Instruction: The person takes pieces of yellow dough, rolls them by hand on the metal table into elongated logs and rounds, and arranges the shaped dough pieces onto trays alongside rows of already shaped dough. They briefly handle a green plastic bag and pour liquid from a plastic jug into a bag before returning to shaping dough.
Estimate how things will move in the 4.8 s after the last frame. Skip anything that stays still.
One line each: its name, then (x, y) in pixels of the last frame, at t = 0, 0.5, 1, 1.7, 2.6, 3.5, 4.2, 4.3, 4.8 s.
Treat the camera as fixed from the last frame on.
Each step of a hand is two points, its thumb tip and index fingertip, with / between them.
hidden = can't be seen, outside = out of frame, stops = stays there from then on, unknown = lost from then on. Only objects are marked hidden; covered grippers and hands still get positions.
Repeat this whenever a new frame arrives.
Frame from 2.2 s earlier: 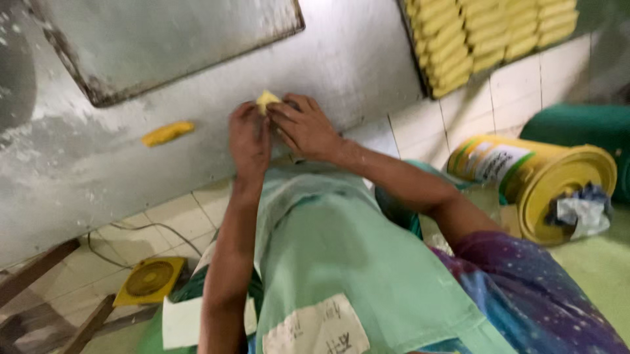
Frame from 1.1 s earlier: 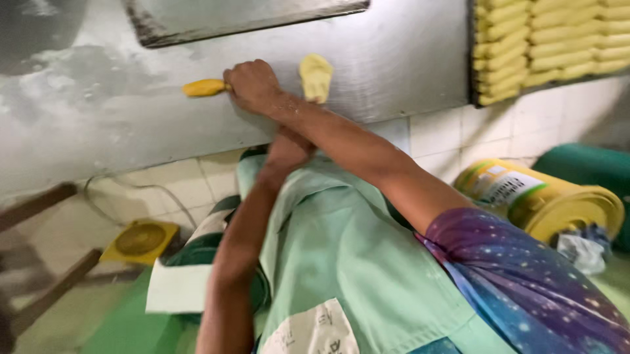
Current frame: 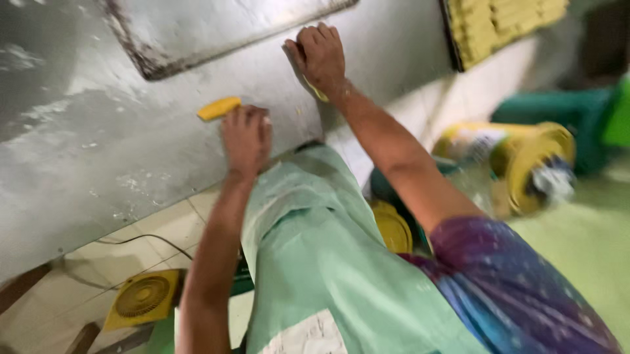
yellow dough piece: (318, 90) (307, 72) (322, 77) hidden hidden hidden hidden hidden hidden
yellow dough piece: hidden hidden hidden hidden outside outside outside (269, 54) (302, 89)
left hand: (272, 118)/(268, 105) (306, 93)/(299, 79) (353, 122)/(332, 88) (259, 143)/(250, 121) (226, 146)/(220, 127) (210, 141)/(201, 135) outside (263, 62)/(259, 32) (303, 120)/(303, 109)
right hand: (285, 44)/(299, 49) (313, 79)/(310, 74) (275, 41)/(281, 29) (299, 74)/(307, 52) (312, 17)/outside outside (364, 78)/(364, 60) (360, 79)/(358, 64) (307, 101)/(312, 92)

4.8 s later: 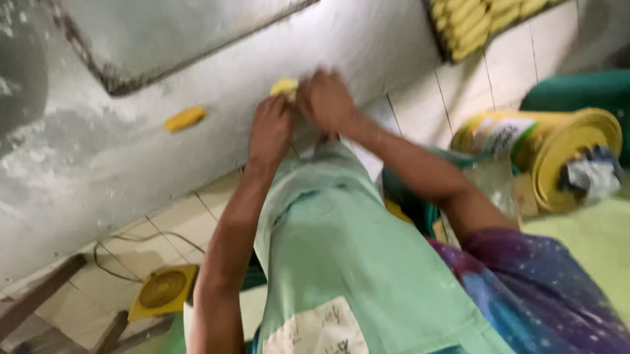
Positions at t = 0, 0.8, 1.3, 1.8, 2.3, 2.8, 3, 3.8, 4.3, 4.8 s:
yellow dough piece: (285, 89) (282, 87) (281, 88) (275, 96) (279, 98) (281, 101) (282, 103) (295, 106) (302, 107) hidden
left hand: (292, 119)/(291, 109) (309, 135)/(300, 106) (234, 143)/(228, 125) (239, 144)/(234, 127) (263, 108)/(256, 92) (296, 111)/(286, 103) (327, 135)/(307, 108) (206, 144)/(195, 131) (201, 148)/(193, 134) (192, 156)/(185, 142)
right hand: (294, 101)/(299, 91) (179, 123)/(172, 107) (277, 72)/(293, 65) (278, 89)/(284, 79) (276, 69)/(278, 65) (251, 64)/(266, 64) (226, 61)/(238, 54) (262, 93)/(266, 69) (295, 119)/(303, 94) (279, 48)/(293, 24)

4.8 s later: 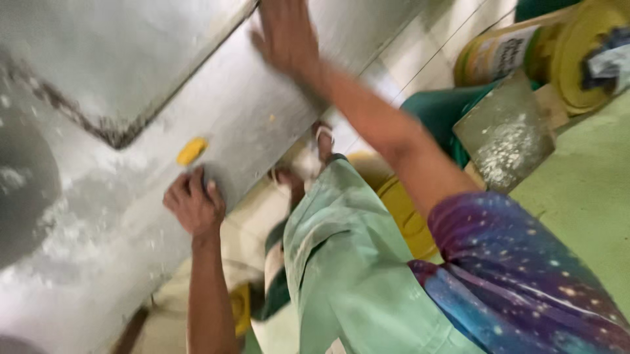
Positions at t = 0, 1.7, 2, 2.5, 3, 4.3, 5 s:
yellow dough piece: hidden outside (193, 57) (269, 81) (281, 88) (286, 81) (268, 91)
left hand: (212, 180)/(200, 168) outside (201, 38)/(178, 44) (285, 113)/(276, 94) (331, 125)/(307, 100) (219, 159)/(204, 145) (258, 96)/(249, 90)
right hand: (260, 38)/(265, 7) (278, 103)/(265, 89) (309, 65)/(303, 56) (289, 102)/(286, 89) (225, 66)/(218, 38) (261, 63)/(269, 59) (276, 84)/(271, 75)

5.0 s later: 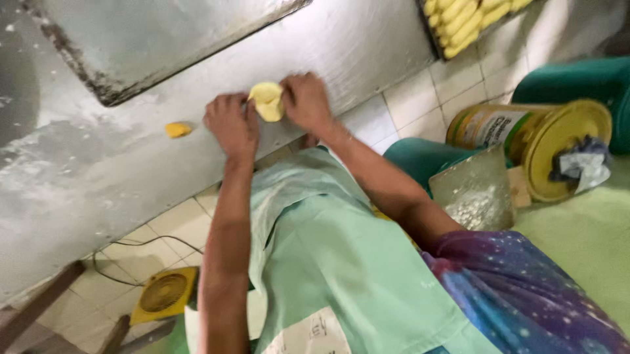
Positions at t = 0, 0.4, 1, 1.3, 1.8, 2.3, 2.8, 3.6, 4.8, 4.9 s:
yellow dough piece: (267, 101) (265, 106) (263, 112) (267, 114) (274, 117) (282, 120) (272, 105) hidden outside outside
left hand: (256, 103)/(249, 95) (283, 119)/(272, 97) (214, 152)/(212, 131) (214, 153)/(214, 134) (216, 155)/(214, 135) (215, 153)/(215, 134) (208, 155)/(209, 139) (186, 155)/(176, 164) (178, 119)/(141, 89) (207, 100)/(175, 69)
right hand: (276, 98)/(274, 89) (234, 75)/(240, 75) (217, 73)/(220, 59) (230, 85)/(241, 71) (240, 101)/(249, 82) (270, 119)/(281, 85) (257, 97)/(275, 63) outside (268, 95)/(264, 84) (306, 93)/(304, 82)

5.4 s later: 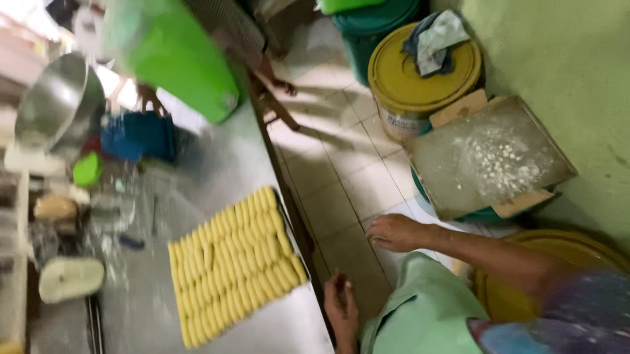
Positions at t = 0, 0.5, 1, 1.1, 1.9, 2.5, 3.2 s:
translucent white plastic pitcher: (91, 29) (91, 29) (91, 29) (91, 29) (91, 29) (91, 29) (154, 39)
left hand: (346, 282)/(338, 269) (257, 140)/(260, 134) (132, 30)/(135, 28) (126, 41)/(128, 40) (121, 38)/(119, 39) (148, 48)/(156, 52) (123, 2)/(118, 6)
right hand: (377, 244)/(371, 237) (359, 133)/(356, 124) (381, 96)/(382, 93) (380, 68)/(381, 69) outside (175, 24)/(162, 23) (139, 47)/(128, 52)

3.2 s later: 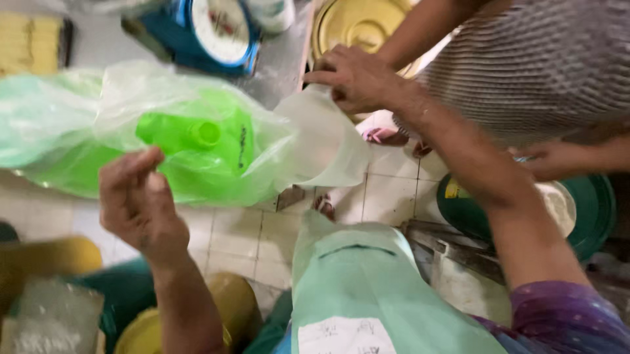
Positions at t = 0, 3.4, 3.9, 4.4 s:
translucent white plastic pitcher: (317, 138) (376, 144) (366, 142) (385, 144)
right hand: (333, 102)/(308, 84) (400, 114)/(385, 100) (388, 100)/(371, 87) (406, 102)/(387, 90)

